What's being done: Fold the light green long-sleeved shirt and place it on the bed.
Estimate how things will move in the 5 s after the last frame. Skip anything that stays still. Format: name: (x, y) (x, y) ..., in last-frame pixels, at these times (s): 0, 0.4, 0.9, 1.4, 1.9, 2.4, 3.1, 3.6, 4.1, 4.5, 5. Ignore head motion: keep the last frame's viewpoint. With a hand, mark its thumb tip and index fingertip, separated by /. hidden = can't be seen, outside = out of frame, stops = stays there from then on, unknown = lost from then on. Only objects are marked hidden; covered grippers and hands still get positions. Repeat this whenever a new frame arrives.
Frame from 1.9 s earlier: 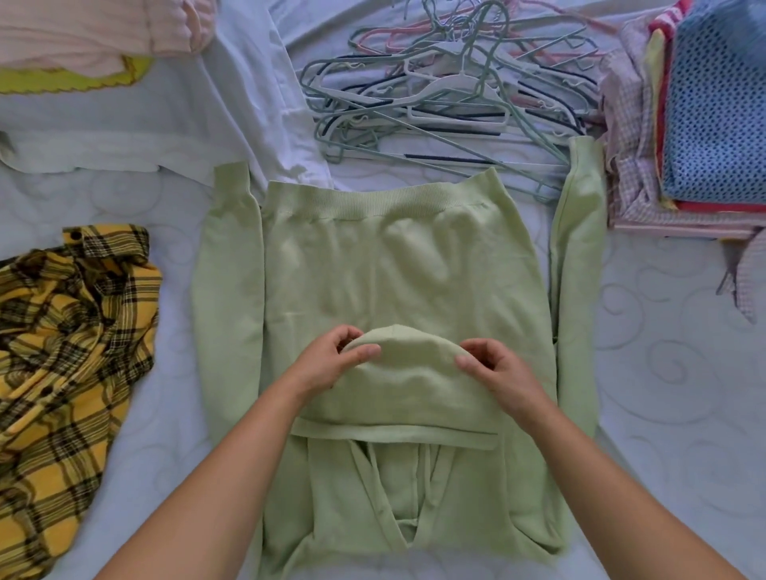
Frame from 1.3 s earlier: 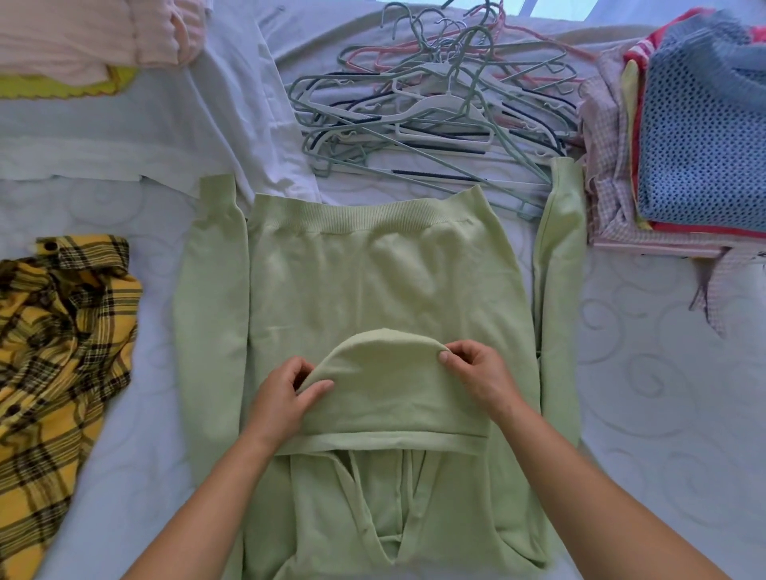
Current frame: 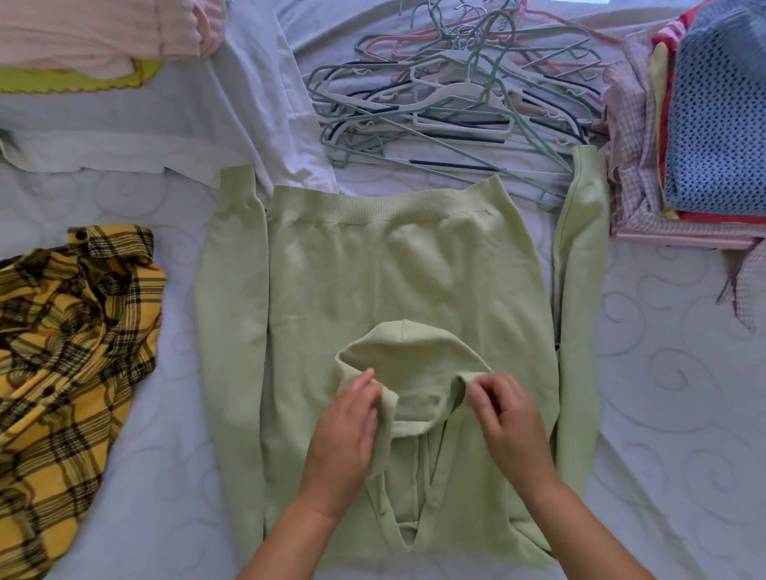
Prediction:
light green hooded long-sleeved shirt: (409, 365) (408, 366) (409, 364) (408, 362) (406, 355) (407, 355) (417, 355) (415, 360) (406, 358) (390, 359) (339, 362)
left hand: (378, 409)/(384, 379) (386, 376)/(376, 374) (371, 366)/(364, 363) (470, 472)/(452, 419) (400, 442)/(380, 384) (466, 434)/(441, 428) (437, 436)/(425, 385) (341, 453)/(330, 455) (370, 491)/(347, 432) (291, 473)/(232, 457) (203, 509)/(190, 494)
right hand: (469, 382)/(469, 397) (465, 385)/(463, 365) (475, 391)/(468, 371) (462, 410)/(456, 395) (432, 387)/(423, 358) (481, 425)/(487, 432) (442, 415)/(443, 374) (330, 357)/(346, 325) (330, 370)/(348, 365) (315, 356)/(334, 352) (144, 288)/(141, 278)

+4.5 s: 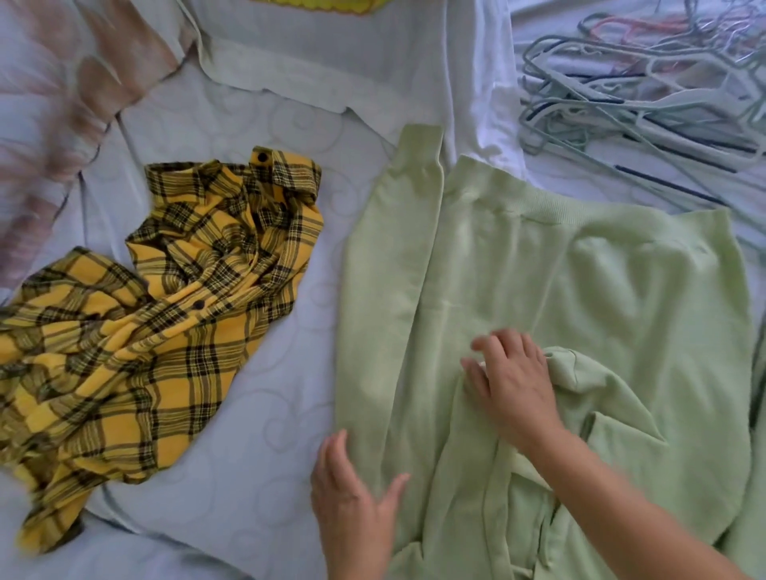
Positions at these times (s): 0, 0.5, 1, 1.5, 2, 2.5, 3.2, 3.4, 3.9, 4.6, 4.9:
light green hooded long-sleeved shirt: (557, 383) (512, 371) (477, 376) (583, 404) (592, 422) (608, 420) (595, 410) (594, 407) (603, 418) (591, 414) (635, 421)
left hand: (405, 468)/(346, 428) (314, 474)/(297, 452) (322, 539)/(339, 454) (493, 563)/(489, 472) (490, 571)/(487, 506) (447, 573)/(443, 546) (480, 567)/(465, 536) (472, 566)/(471, 568) (488, 480)/(457, 440) (756, 315)/outside (754, 289)/(738, 291)
right hand: (467, 352)/(479, 352) (315, 228)/(309, 217) (426, 201)/(428, 205) (481, 262)/(476, 270) (483, 255)/(484, 262) (746, 338)/(670, 318) (572, 240)/(562, 230) (574, 224)/(562, 207) (552, 314)/(546, 279) outside/(752, 513) outside

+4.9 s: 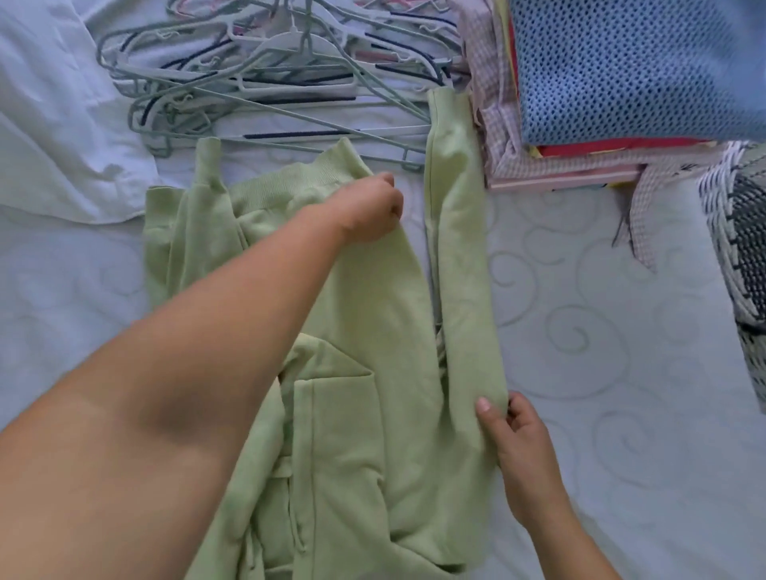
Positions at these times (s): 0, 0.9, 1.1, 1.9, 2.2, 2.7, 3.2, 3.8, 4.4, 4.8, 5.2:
light green hooded long-sleeved shirt: (335, 371) (254, 388) (176, 408) (248, 396) (217, 475) (214, 304) (237, 313) (275, 450) outside outside outside
left hand: (390, 203)/(394, 207) (337, 438)/(326, 418) (245, 465)/(248, 448) (209, 504)/(191, 504) outside (121, 308)/(135, 303) (194, 325)/(192, 325) (224, 476)/(195, 404) outside outside outside
right hand: (475, 398)/(471, 398) (410, 269)/(406, 278) (344, 202)/(336, 191) (308, 499)/(347, 472) outside/(350, 552) (302, 245)/(317, 286) (328, 319)/(345, 317) (358, 495)/(378, 438) outside outside outside

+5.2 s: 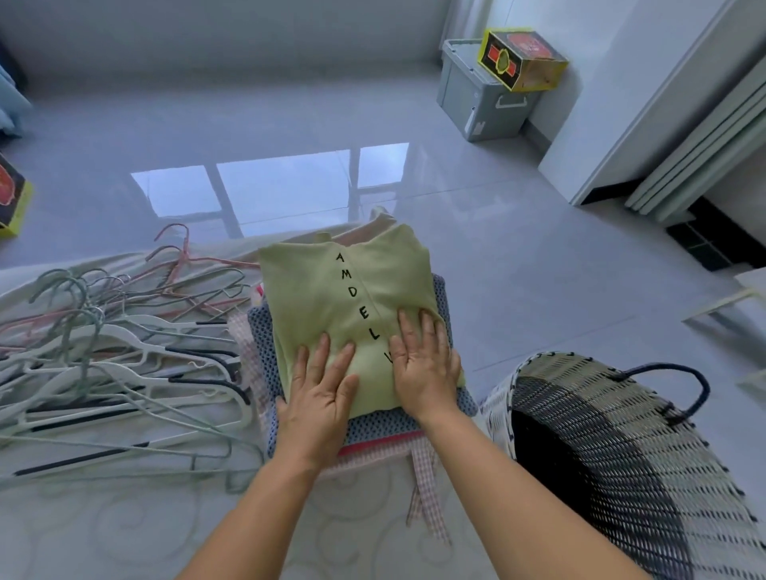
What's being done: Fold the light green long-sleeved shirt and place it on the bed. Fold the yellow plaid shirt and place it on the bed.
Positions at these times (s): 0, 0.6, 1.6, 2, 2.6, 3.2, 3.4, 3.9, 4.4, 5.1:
light green hooded long-sleeved shirt: (353, 317) (355, 362) stops
left hand: (357, 375)/(348, 337) (351, 361)/(343, 330) outside outside unknown
right hand: (393, 332)/(405, 305) (404, 333)/(410, 309) outside outside unknown

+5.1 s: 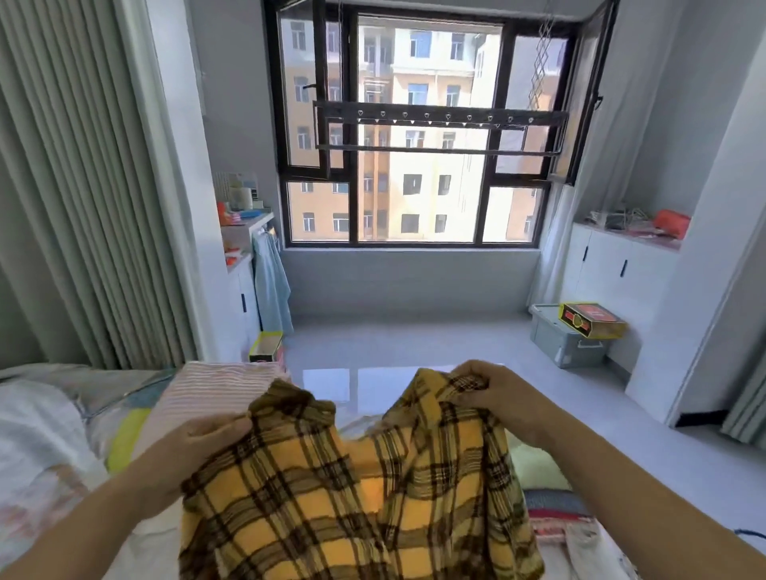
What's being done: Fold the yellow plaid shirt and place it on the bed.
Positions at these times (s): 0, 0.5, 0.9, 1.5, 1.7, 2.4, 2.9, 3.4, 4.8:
yellow plaid shirt: (365, 508) (363, 491) (373, 513) (355, 491) (347, 479) (354, 469) (345, 468) (348, 498) outside
left hand: (255, 442)/(277, 429) (250, 441)/(261, 418) unknown
right hand: (448, 400)/(447, 386) (464, 387)/(458, 377) (449, 385)/(435, 388) (453, 300)/(448, 332) (438, 348)/(416, 346) (446, 312)/(422, 305) (458, 282)/(452, 297) (439, 329)/(434, 342) (394, 525)/(395, 526)

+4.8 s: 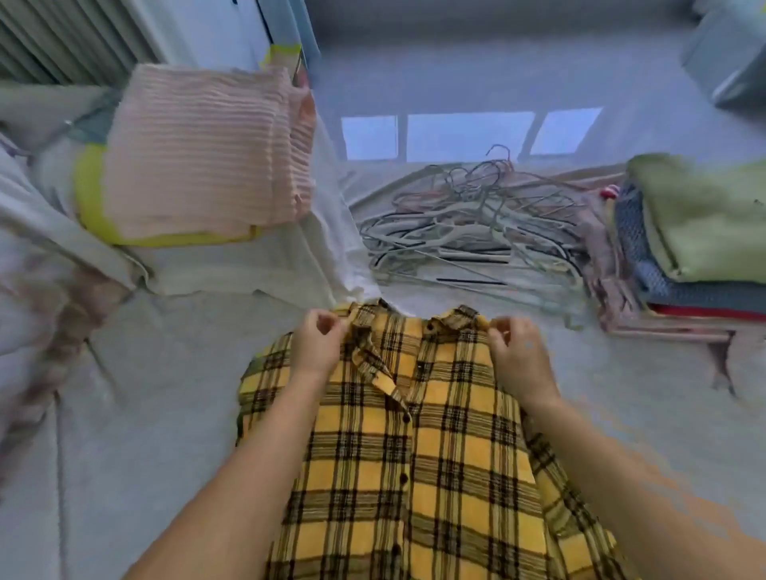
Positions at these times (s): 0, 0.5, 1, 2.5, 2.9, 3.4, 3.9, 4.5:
yellow plaid shirt: (407, 466) (404, 450) stops
left hand: (347, 321)/(341, 325) (379, 371)/(376, 377) (404, 372)/(406, 374) (402, 368)/(403, 370) (399, 368)/(403, 367) (404, 374)/(405, 372) (401, 370)/(399, 374) (396, 364)/(387, 361)
right hand: (491, 329)/(489, 328) (416, 369)/(423, 369) (410, 363)/(408, 366) (406, 367)/(409, 364) (406, 366)/(407, 363) (404, 365)/(408, 362) (401, 372)/(410, 362) (408, 358)/(413, 358)

